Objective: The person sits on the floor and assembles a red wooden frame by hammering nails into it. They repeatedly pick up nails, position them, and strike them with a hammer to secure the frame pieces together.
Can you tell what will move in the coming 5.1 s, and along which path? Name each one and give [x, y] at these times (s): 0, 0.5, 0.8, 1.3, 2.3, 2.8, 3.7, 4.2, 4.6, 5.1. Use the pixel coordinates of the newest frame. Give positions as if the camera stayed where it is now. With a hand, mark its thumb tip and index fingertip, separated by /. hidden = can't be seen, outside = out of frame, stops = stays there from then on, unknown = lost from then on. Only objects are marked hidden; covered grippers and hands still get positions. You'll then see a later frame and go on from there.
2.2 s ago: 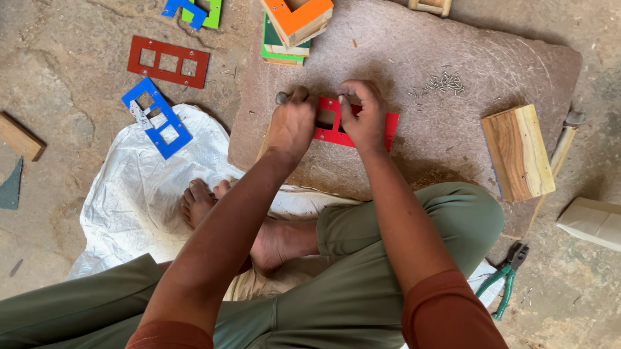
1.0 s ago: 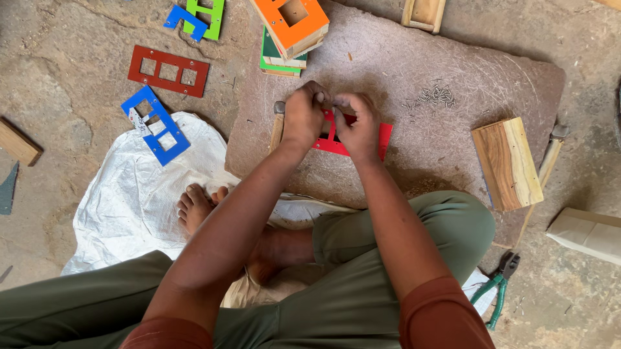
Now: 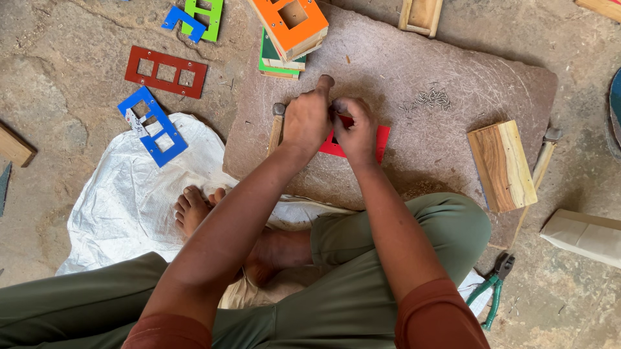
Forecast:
wooden-handled hammer: [275, 138] [275, 138] [274, 141] [278, 136] [311, 126] [308, 126] [310, 122] [309, 125] [286, 125] [286, 139]
left hand: [324, 110]/[327, 81] [261, 128]/[260, 116] [280, 150]/[269, 135] [280, 152]/[276, 136] [306, 149]/[313, 116] [304, 148]/[311, 114] [305, 146]/[311, 113] [305, 147]/[311, 113] [288, 143]/[288, 109] [289, 153]/[289, 121]
right hand: [335, 112]/[337, 103] [326, 111]/[325, 108] [331, 112]/[329, 109] [333, 110]/[339, 103] stops

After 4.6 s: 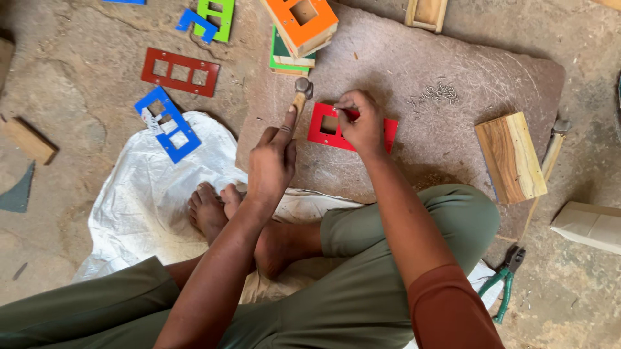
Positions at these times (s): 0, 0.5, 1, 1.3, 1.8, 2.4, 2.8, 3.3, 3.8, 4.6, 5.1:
wooden-handled hammer: [289, 124] [291, 133] [302, 137] [311, 127] [310, 128] [310, 125] [308, 127] [310, 127] [312, 126] [311, 125] [310, 120]
left hand: [292, 141]/[292, 108] [293, 152]/[293, 119] [304, 154]/[305, 122] [311, 147]/[316, 113] [312, 147]/[315, 116] [309, 145]/[315, 112] [309, 145]/[313, 114] [311, 144]/[316, 113] [312, 144]/[316, 113] [309, 142]/[317, 110] [308, 140]/[315, 110]

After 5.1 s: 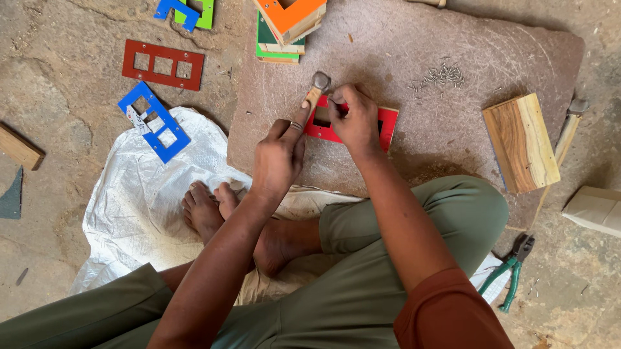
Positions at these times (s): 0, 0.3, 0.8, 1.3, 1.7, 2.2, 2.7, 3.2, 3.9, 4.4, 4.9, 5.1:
wooden-handled hammer: [302, 116] [298, 113] [299, 110] [276, 106] [248, 131] [222, 189] [239, 195] [236, 222] [214, 189] stops
wooden frame with bright red plate: [351, 122] [349, 122] [350, 120] [348, 123] [352, 120] [349, 119] [340, 126] [334, 136] [323, 131] stops
left hand: [300, 139]/[306, 106] [297, 134]/[301, 102] [298, 135]/[301, 103] [279, 132]/[276, 95] [260, 162]/[244, 127] [236, 214]/[211, 196] [234, 202]/[208, 192] [271, 185]/[245, 157] [285, 155]/[278, 112] [284, 151]/[278, 112] [288, 152]/[280, 117] [289, 152]/[280, 111]
right hand: [332, 102]/[338, 98] [331, 101]/[338, 98] [332, 101]/[339, 98] [335, 106]/[336, 97] [345, 105]/[340, 90] [333, 156]/[343, 93] [328, 157]/[324, 112] [319, 162]/[313, 118] [308, 153]/[300, 107] [310, 150]/[301, 106] [314, 154]/[304, 106] [314, 155]/[305, 106]

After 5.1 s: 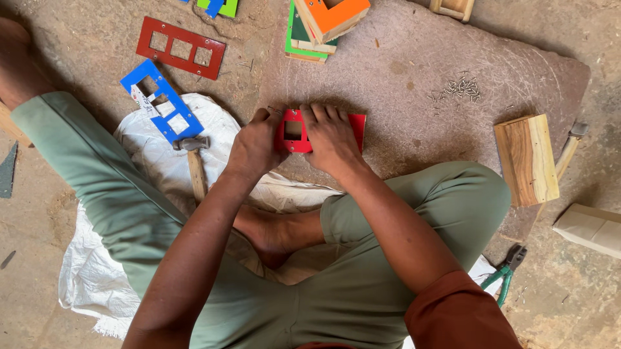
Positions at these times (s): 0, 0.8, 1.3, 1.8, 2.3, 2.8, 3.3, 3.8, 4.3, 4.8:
small metal nail: hidden hidden hidden [279, 170] [293, 148] [306, 126] [299, 117] stops
left hand: [286, 150]/[281, 107] [287, 120]/[296, 105] [264, 113]/[264, 109] [277, 170]/[275, 165] [286, 189]/[291, 170] [283, 160]/[276, 105] [282, 151]/[279, 111] stops
right hand: [310, 154]/[307, 104] [300, 160]/[306, 103] [296, 153]/[301, 103] [287, 169]/[279, 160] [299, 177]/[296, 174] [312, 132]/[309, 124] [304, 117]/[301, 111] stops

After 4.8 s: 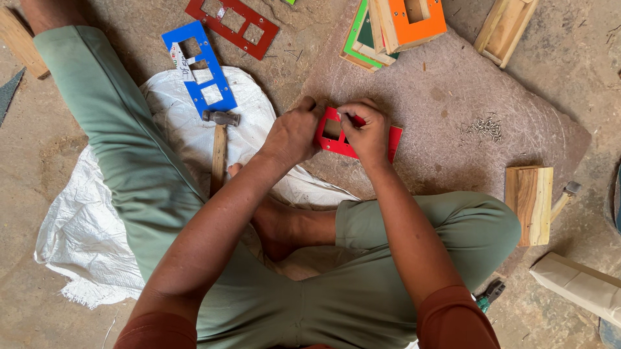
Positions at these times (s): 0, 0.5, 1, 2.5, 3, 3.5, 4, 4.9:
wooden-handled hammer: [219, 152] [219, 152] [219, 152] [301, 140] [311, 141] [315, 133] [314, 129] [278, 150]
left hand: [316, 144]/[324, 103] [316, 147]/[324, 102] [300, 151]/[297, 100] [304, 164]/[298, 143] [301, 172]/[306, 127] [304, 161]/[315, 124] [302, 162]/[315, 124] [271, 184]/[274, 141]

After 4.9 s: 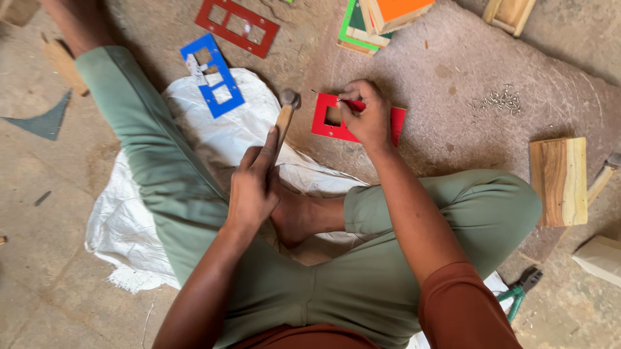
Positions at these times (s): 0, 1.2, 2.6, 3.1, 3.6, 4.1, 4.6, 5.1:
wooden-handled hammer: [278, 136] [279, 158] [285, 141] [301, 135] [316, 128] [316, 130] [313, 131] [319, 119]
left hand: [274, 169]/[273, 126] [276, 185]/[275, 145] [282, 172]/[282, 132] [293, 167]/[297, 123] [295, 159]/[315, 122] [297, 158]/[316, 120] [297, 156]/[316, 118] [304, 147]/[321, 107]
right hand: [343, 101]/[349, 89] [350, 150]/[355, 101] [350, 146]/[354, 99] stops

